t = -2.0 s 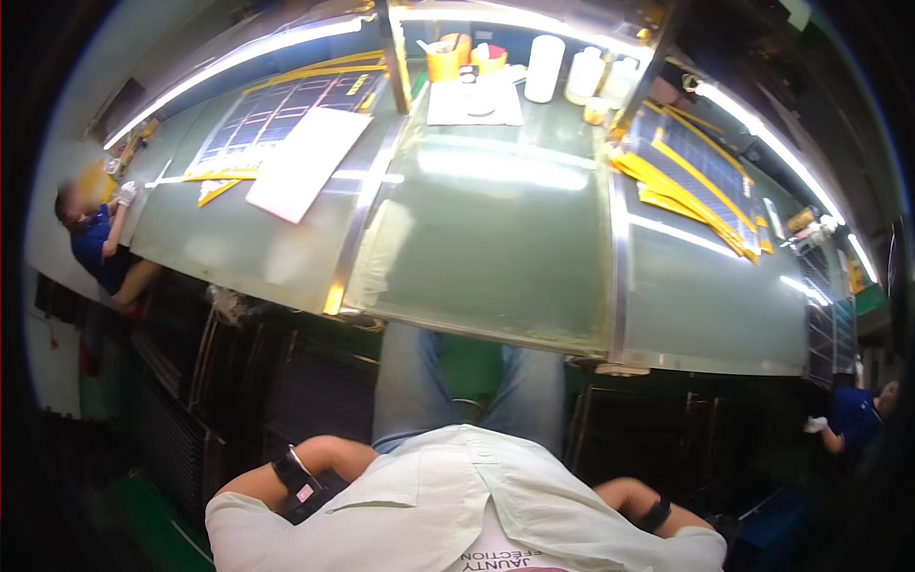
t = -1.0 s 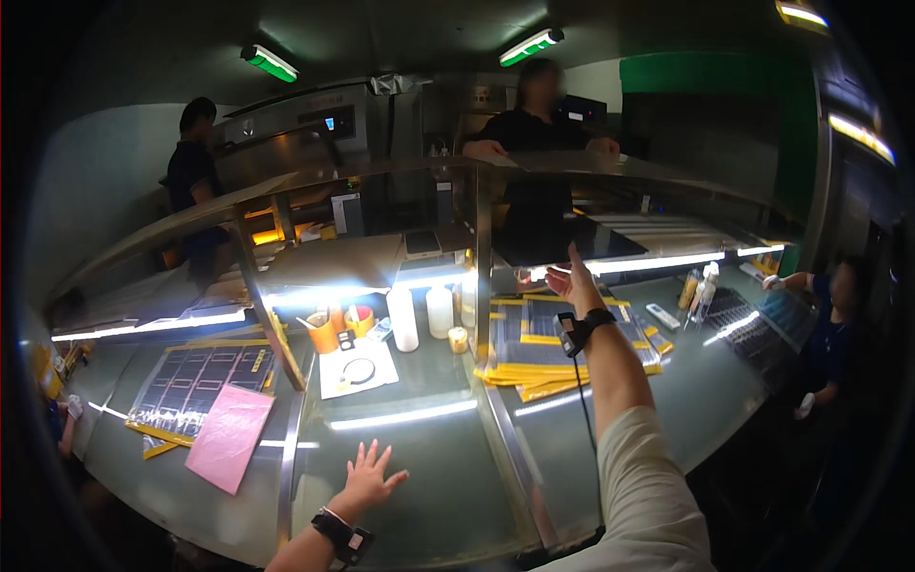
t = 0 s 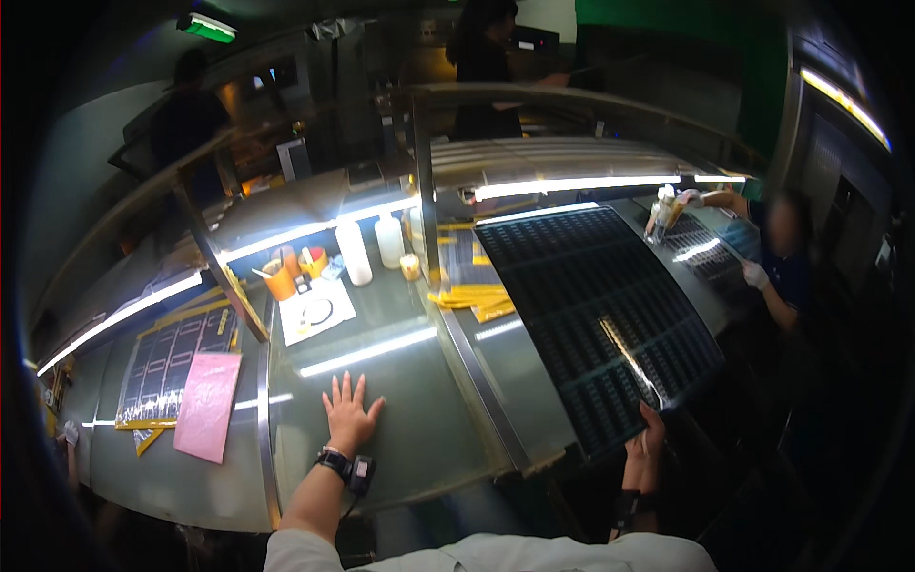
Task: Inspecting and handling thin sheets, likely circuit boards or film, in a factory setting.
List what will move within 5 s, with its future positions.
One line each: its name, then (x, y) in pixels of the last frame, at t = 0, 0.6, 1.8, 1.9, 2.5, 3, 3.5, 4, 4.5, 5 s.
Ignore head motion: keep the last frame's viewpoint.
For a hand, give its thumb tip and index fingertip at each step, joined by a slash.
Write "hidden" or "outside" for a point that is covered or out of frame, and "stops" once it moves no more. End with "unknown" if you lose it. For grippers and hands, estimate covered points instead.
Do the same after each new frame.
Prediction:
dark patterned circuit board: (600, 322) (568, 326) stops
left hand: (381, 403)/(361, 377) (378, 403)/(358, 378) (430, 500)/(410, 466) outside unknown
right hand: (641, 407)/(635, 393) (608, 400)/(605, 413) (463, 521)/(469, 518) (438, 530)/(444, 526) (408, 546)/(418, 542) (446, 507)/(458, 510) (494, 540)/(494, 549) (715, 537)/(710, 537) outside outside

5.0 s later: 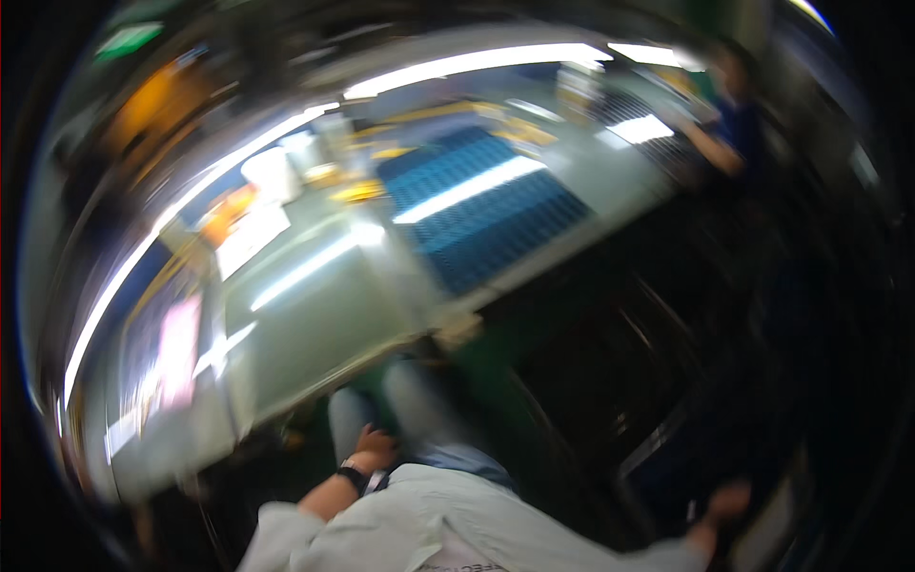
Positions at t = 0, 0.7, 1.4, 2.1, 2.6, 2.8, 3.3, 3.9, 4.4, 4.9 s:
plain blue sheet: hidden (761, 464) (712, 144) (275, 331) (289, 315) (316, 271) (451, 212) (423, 211) stops
long white copper-edged panel: hidden hidden hidden hidden hidden hidden hidden hidden (103, 266) (120, 344)
white copper-edged panel: hidden hidden hidden hidden hidden hidden hidden hidden (111, 252) (116, 308)
left hand: (396, 452)/(395, 448) (387, 452)/(387, 446) (397, 449)/(399, 438) (273, 458)/(291, 444) (237, 441)/(246, 437) (221, 445)/(225, 440) (233, 425)/(214, 419) (236, 426)/(215, 418) (239, 421)/(222, 413) (163, 448)/(171, 417)
right hand: (734, 486)/(744, 482) (757, 482)/(762, 485) (786, 277)/(777, 256) (311, 367)/(311, 359) (329, 348)/(330, 341) (355, 307)/(358, 309) (496, 234)/(495, 232) (245, 157)/(252, 166) (107, 272)/(111, 272) (139, 295)/(138, 297)

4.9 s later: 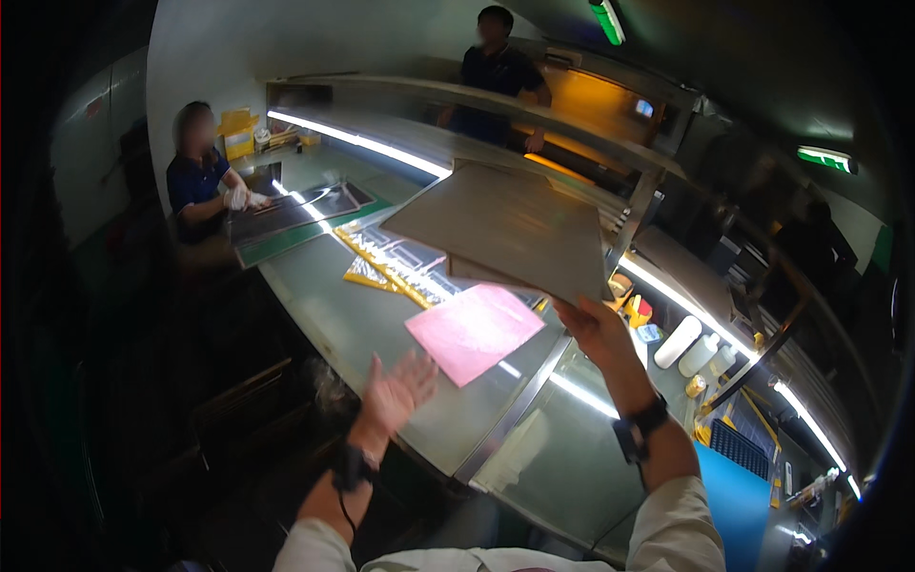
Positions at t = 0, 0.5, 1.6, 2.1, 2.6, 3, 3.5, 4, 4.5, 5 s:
long white copper-edged panel: (493, 267) (426, 425) (330, 438) (311, 453) (303, 454) (277, 449) (297, 391) (425, 433) (535, 490) (526, 497)
white copper-edged panel: (508, 226) (425, 426) (470, 318) (482, 329) stops
transparent film with black dots: hidden hidden hidden hidden hidden hidden hidden (425, 433) (535, 490) (526, 497)
left hand: (376, 354)/(417, 352) (365, 450)/(386, 436) (289, 467)/(289, 451) (261, 497)/(258, 475) (292, 547)/(281, 518) (251, 521)/(253, 507) (221, 489)/(227, 486) (276, 389)/(354, 379) (457, 521)/(465, 515) (465, 526)/(473, 521)
right hand: (583, 297)/(568, 286) (529, 482)/(515, 484) (559, 343)/(557, 346) (482, 487)/(471, 497) (463, 534)/(462, 544) (462, 520)/(459, 506) (443, 444)/(435, 421) (637, 466)/(632, 445) (598, 522)/(593, 504) outside

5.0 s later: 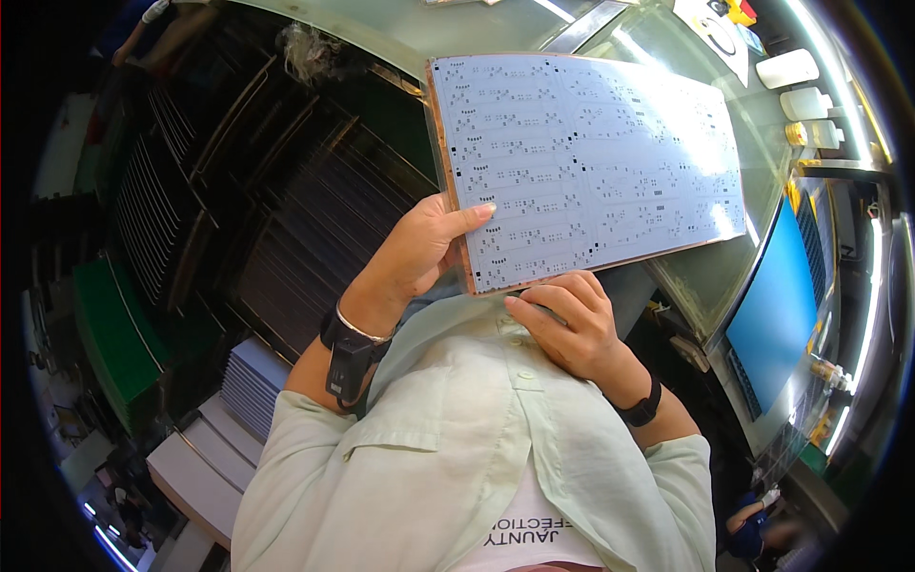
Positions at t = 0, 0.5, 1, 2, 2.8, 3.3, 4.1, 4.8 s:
right hand: (531, 325)/(520, 306) (527, 325)/(511, 302) (522, 321)/(510, 303) (506, 310)/(521, 291) (513, 307)/(524, 281) (512, 291)/(523, 268) (555, 270)/(569, 246) (542, 260)/(554, 240)

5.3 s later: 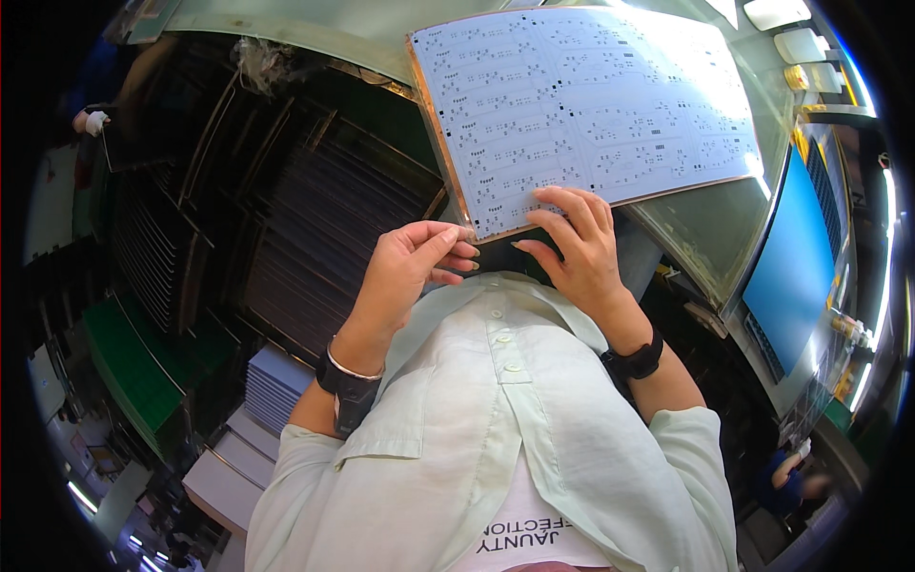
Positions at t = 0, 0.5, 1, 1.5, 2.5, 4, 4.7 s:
transparent film with black dots: (579, 114) (581, 114) (580, 115) (579, 114) (580, 120) (589, 107) (627, 64)
left hand: (455, 231)/(467, 236) (464, 235)/(471, 245) (465, 243)/(467, 247) (472, 229)/(469, 241) (481, 236)/(476, 254) (470, 214)/(471, 245) (480, 196)/(485, 179)

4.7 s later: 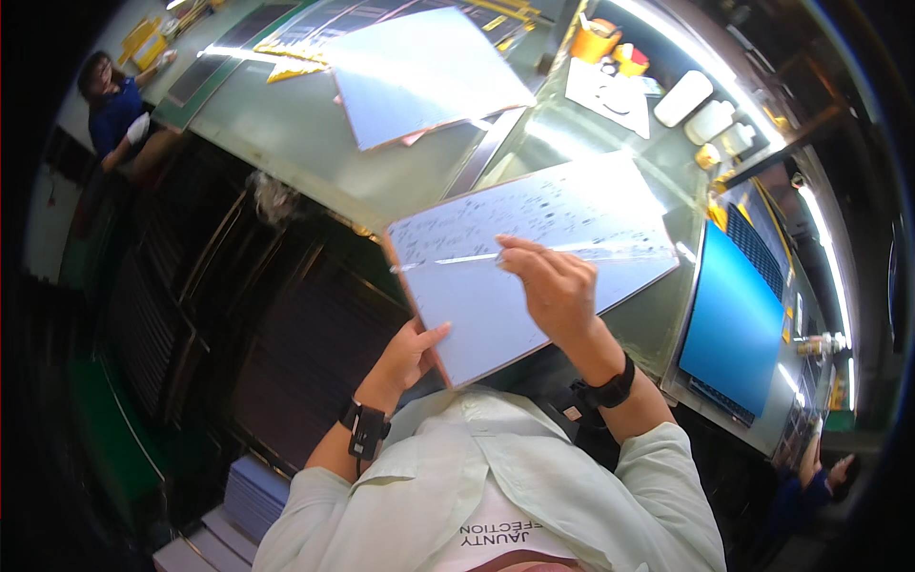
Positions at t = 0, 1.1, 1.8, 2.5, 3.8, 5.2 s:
long white copper-edged panel: (522, 265) (512, 286) (407, 150) (406, 113) stops
transparent film with black dots: (536, 217) (540, 123) outside (602, 46) (454, 354) (576, 438)
left hand: (445, 324)/(449, 311) (401, 324)/(403, 308) (302, 238)/(306, 222) (266, 175)/(258, 182) (387, 315)/(405, 318) (598, 376)/(597, 388)
right hand: (512, 270)/(509, 267) (661, 103)/(651, 98) unknown

